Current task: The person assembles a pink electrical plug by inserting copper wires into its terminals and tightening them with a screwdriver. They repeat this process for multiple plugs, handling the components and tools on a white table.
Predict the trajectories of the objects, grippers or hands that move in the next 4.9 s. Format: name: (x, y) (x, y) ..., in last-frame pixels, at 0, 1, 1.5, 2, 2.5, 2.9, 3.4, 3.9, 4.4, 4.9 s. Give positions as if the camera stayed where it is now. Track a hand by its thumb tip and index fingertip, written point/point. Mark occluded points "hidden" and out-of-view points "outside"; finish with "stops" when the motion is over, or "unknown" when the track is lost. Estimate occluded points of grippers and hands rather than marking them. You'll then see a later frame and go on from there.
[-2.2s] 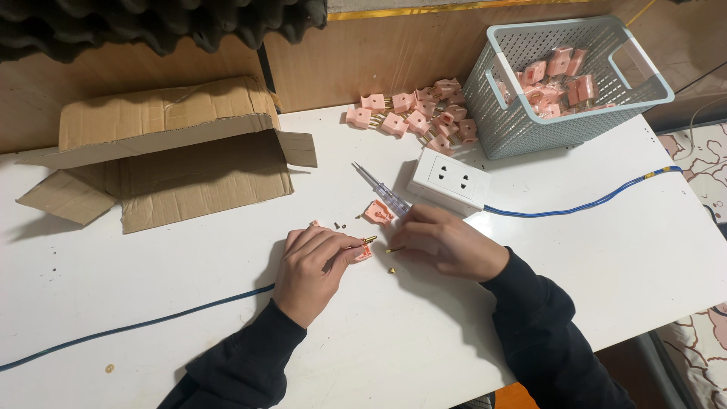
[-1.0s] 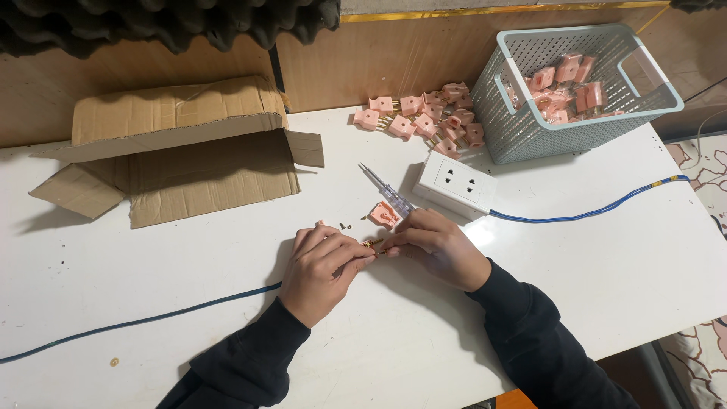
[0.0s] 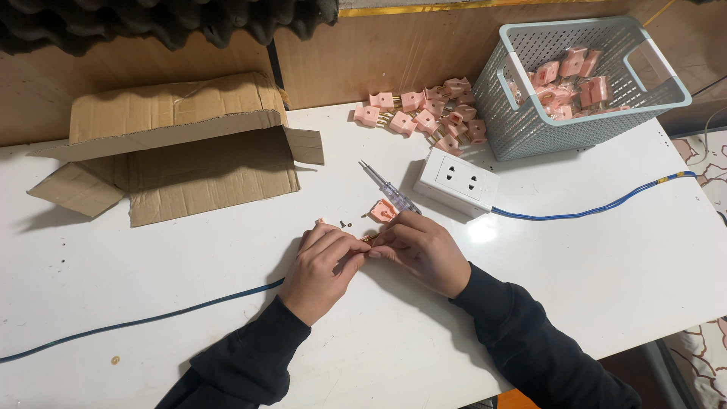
right hand: (371, 253)/(378, 244) (382, 249)/(387, 243) (384, 249)/(391, 245) (389, 248)/(394, 242) (388, 251)/(391, 247) (388, 253)/(394, 246) (403, 256)/(409, 250) (396, 255)/(403, 249) (394, 250)/(399, 248) (394, 250)/(395, 247)

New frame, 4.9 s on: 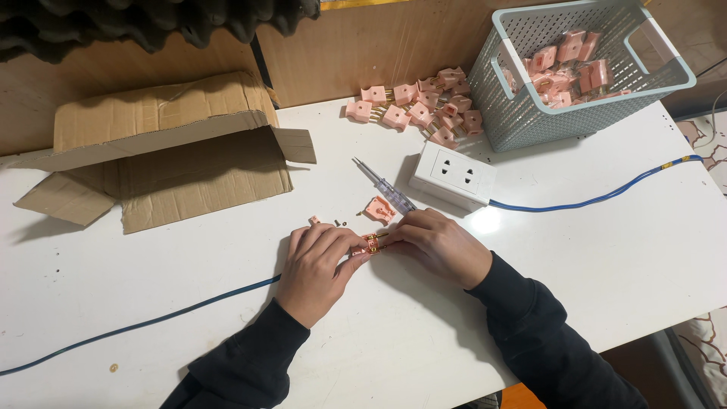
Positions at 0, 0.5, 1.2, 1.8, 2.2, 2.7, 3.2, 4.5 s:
left hand: (366, 254)/(364, 248) (366, 255)/(366, 249) (365, 256)/(367, 249) (363, 255)/(367, 248) (320, 226)/(316, 216) (362, 213)/(356, 209) (386, 222)/(391, 231) (368, 256)/(368, 232)
right hand: (389, 248)/(390, 244) (382, 250)/(384, 246) (383, 248)/(382, 246) (387, 251)/(381, 252) (390, 240)/(385, 234) (397, 221)/(393, 216) (388, 226)/(390, 222) (379, 249)/(383, 242)

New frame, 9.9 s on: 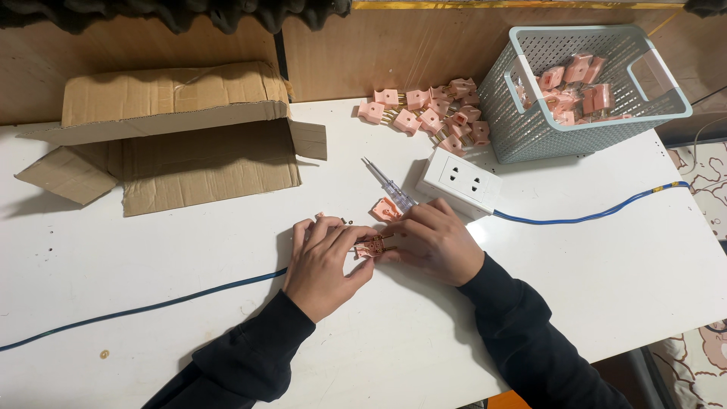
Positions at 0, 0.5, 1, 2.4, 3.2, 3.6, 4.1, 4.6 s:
clear-handled screwdriver: (391, 189) (391, 190) (449, 205) (404, 236) (396, 238) stops
left hand: (372, 259)/(372, 234) (377, 262)/(373, 240) (380, 252)/(369, 245) (385, 255)/(374, 247) (382, 255)/(371, 250) (384, 255)/(370, 248) (385, 256)/(369, 238) (383, 257)/(368, 236)
right hand: (380, 258)/(389, 232) (415, 216)/(422, 204) (468, 198)/(462, 183) (417, 236)/(416, 211) (399, 245)/(389, 223) (391, 244)/(389, 226) (400, 252)/(386, 223) (398, 241)/(404, 223)

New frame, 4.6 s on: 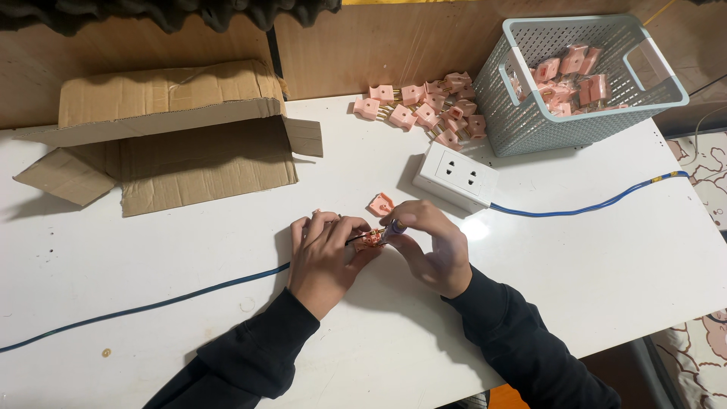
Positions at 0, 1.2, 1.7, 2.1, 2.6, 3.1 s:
right hand: (393, 235)/(398, 216) (409, 226)/(391, 211) (392, 238)/(394, 215) (414, 229)/(396, 205) (396, 228)/(397, 212) (393, 230)/(386, 216)

